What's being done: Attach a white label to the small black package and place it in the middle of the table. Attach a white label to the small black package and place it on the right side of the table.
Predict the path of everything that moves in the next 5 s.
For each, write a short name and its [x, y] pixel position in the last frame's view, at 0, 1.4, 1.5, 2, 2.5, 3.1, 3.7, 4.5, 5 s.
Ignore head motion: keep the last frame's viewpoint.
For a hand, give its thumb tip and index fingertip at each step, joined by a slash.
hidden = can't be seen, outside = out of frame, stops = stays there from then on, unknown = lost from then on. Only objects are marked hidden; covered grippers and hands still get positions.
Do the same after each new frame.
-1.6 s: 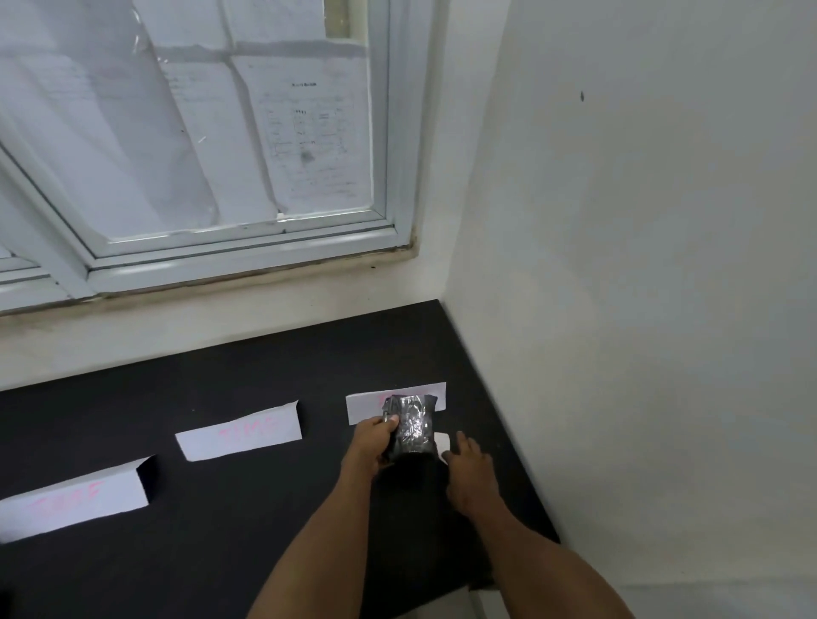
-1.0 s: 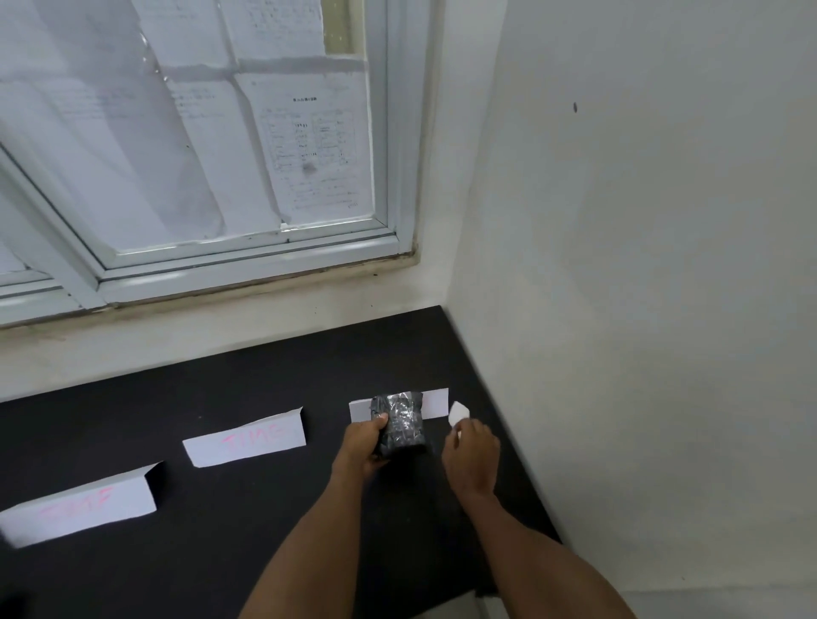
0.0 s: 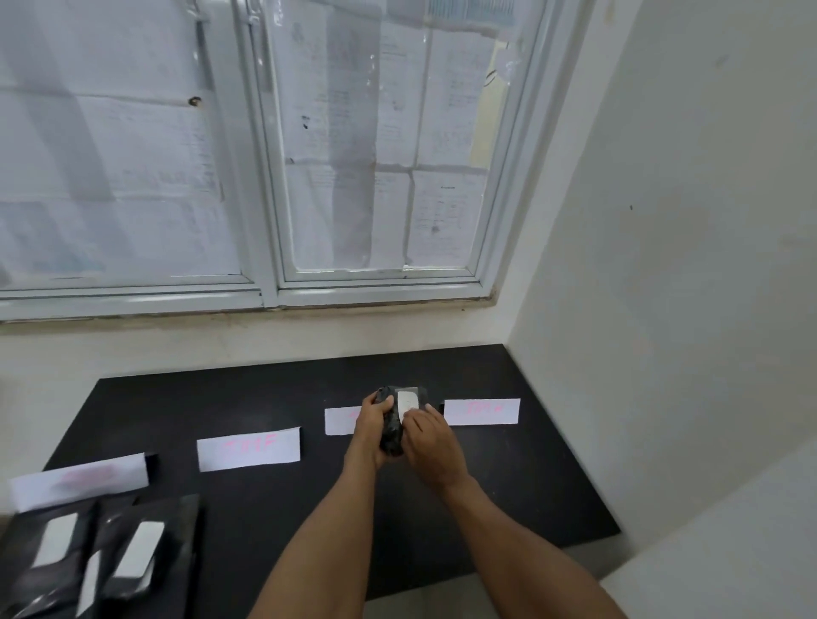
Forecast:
shiny black square package: [397, 419] [292, 449] [292, 445] [294, 487] [268, 520] [269, 528] [269, 528] [269, 523] [278, 515]
white label: [407, 403] [293, 442] [296, 438] [291, 482] [265, 515] [265, 520] [265, 520] [264, 517] [274, 507]
left hand: [392, 402]/[390, 391] [284, 422]/[279, 423] [278, 424]/[271, 426] [273, 509]/[277, 494] [246, 518]/[252, 521] [231, 479]/[230, 475] [222, 440]/[219, 447] [241, 495]/[235, 498] [254, 501]/[253, 503]
right hand: [407, 439]/[405, 431] [298, 457]/[299, 422] [307, 444]/[305, 422] [292, 505]/[303, 490] [282, 532]/[286, 517] [272, 483]/[298, 458] [278, 455]/[308, 436] [287, 500]/[304, 492] [285, 499]/[295, 496]

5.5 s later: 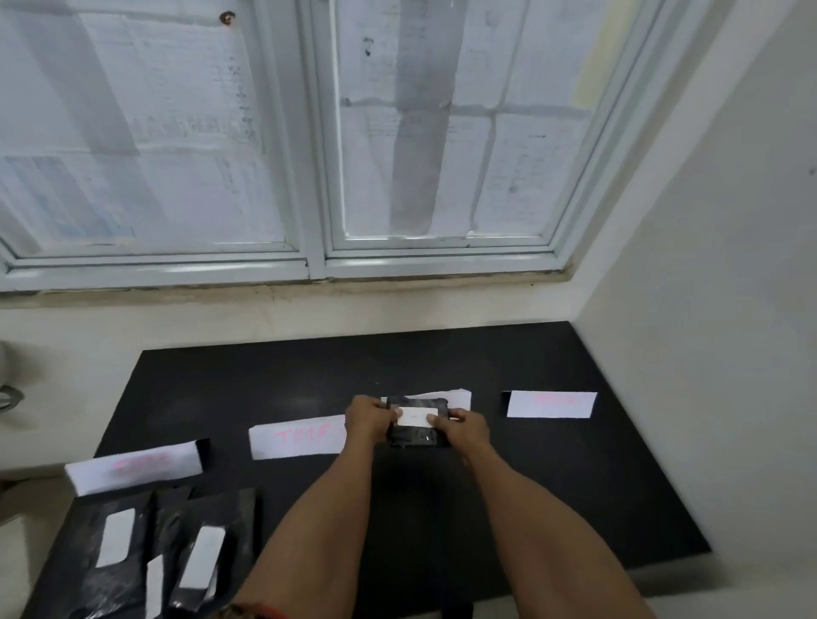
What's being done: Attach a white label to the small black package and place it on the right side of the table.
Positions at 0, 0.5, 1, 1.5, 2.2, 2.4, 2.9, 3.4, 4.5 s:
shiny black square package: [416, 422] [477, 363] [381, 353] [301, 378] stops
white label: [416, 416] [478, 357] [381, 348] [298, 372] stops
small flat black package: [200, 559] [200, 559] [200, 559] [200, 559] [200, 559] [200, 559] [210, 549] [232, 519] [515, 358]
left hand: [402, 414]/[393, 414] [464, 357]/[458, 355] [363, 347]/[361, 344] [285, 373]/[284, 365] [235, 405]/[241, 388] [207, 473]/[216, 452] [167, 598]/[169, 573] [189, 518]/[177, 531] [503, 353]/[503, 343]
right hand: [427, 419]/[439, 416] [504, 355]/[503, 357] [413, 344]/[407, 348] [322, 376]/[313, 376] [296, 405]/[296, 391] [276, 476]/[275, 466] [189, 597]/[189, 609] [236, 548]/[234, 526] [528, 367]/[534, 350]

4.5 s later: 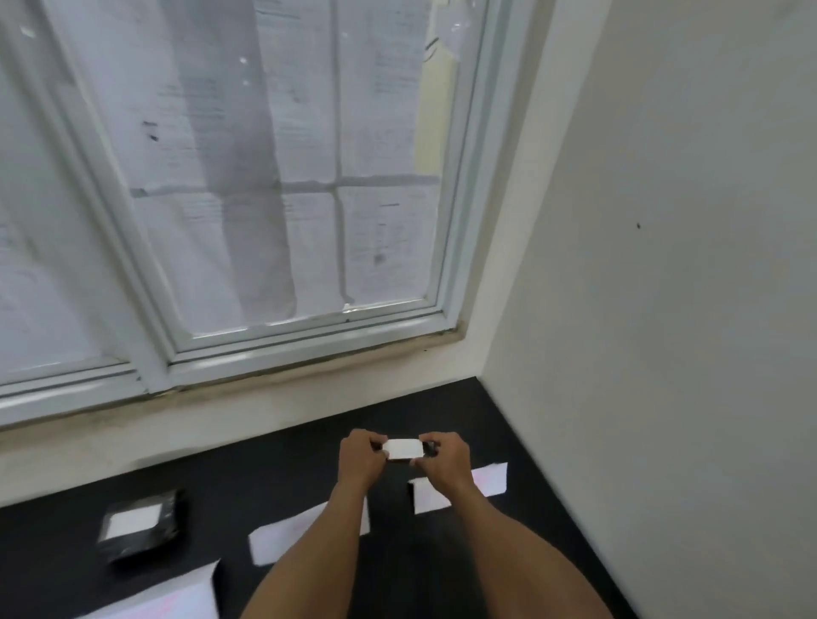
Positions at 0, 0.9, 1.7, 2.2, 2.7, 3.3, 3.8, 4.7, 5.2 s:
small flat black package: [406, 449] [434, 424] stops
small black box package: outside outside outside outside outside outside outside outside [79, 586]
left hand: [383, 455]/[385, 440] [421, 418]/[419, 415] [283, 459]/[289, 443] outside outside outside outside outside [22, 615]/[35, 618]
right hand: [413, 467]/[420, 441] [449, 423]/[454, 405] [332, 457]/[341, 428] outside outside outside outside outside [69, 611]/[103, 562]

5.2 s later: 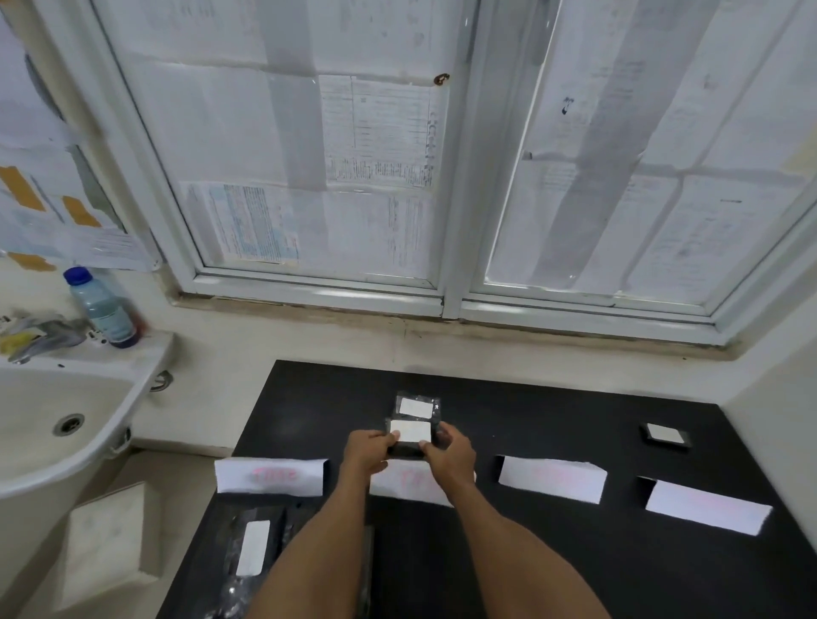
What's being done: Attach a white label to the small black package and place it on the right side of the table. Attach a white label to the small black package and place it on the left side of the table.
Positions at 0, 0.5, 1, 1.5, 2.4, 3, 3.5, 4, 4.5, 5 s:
small black box package: [410, 435] [422, 400] [422, 396] [416, 404] stops
long narrow black package: [309, 616] [309, 616] [309, 616] [309, 616] [305, 615] [353, 570] [370, 552] [340, 527] [302, 442] [307, 425]
left hand: [398, 436]/[395, 442] [410, 402]/[406, 399] [409, 397]/[405, 395] [350, 456]/[337, 449] outside outside/[328, 569] [324, 602]/[321, 582] [288, 591]/[304, 540] [259, 460]/[267, 433] [272, 419]/[283, 403]
right hand: [424, 447]/[436, 426] [436, 405]/[438, 395] [432, 401]/[436, 398] [400, 445]/[437, 433] outside outside/[361, 598] outside/[377, 580] [329, 591]/[343, 550] [292, 462]/[300, 437] [300, 420]/[308, 403]

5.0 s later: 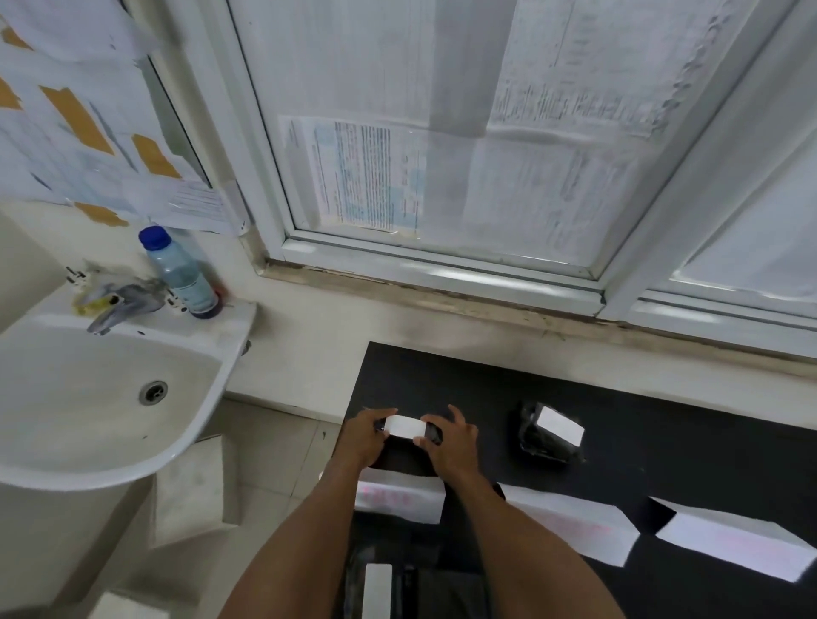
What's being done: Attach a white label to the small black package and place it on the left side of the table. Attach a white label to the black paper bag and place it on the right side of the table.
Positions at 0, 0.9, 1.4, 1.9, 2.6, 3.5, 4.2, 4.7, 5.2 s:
flat black paper bag: [452, 596] [452, 596] [452, 596] [456, 615] [585, 540] [813, 498] [761, 471] [744, 468] outside
left hand: [383, 435]/[392, 412] [384, 464]/[388, 431] outside/[375, 614] outside outside outside outside/[787, 470] [794, 476]/[768, 467] outside
right hand: [416, 438]/[422, 415] [434, 469]/[458, 438] outside outside outside outside outside outside outside

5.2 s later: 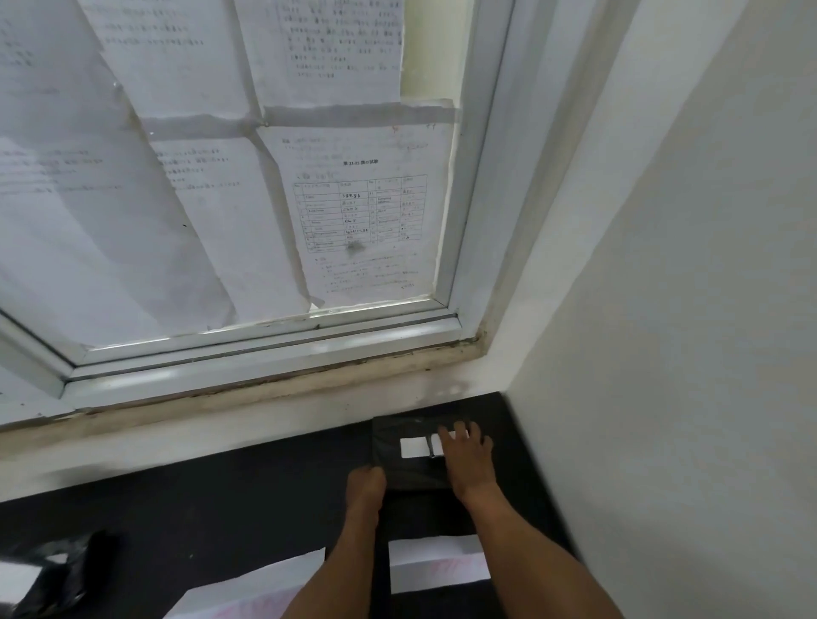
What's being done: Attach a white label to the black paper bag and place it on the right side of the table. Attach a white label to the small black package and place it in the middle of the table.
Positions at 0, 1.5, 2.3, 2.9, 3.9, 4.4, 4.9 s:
flat black paper bag: [416, 453] [438, 456] stops
crinkled black oblong package: outside outside outside outside outside outside [191, 561]
left hand: [375, 471]/[380, 471] [215, 546]/[218, 521] outside outside outside outside [104, 615]/[124, 561]
right hand: [454, 473]/[444, 423] [313, 529]/[314, 471] outside outside outside outside [178, 602]/[183, 567]

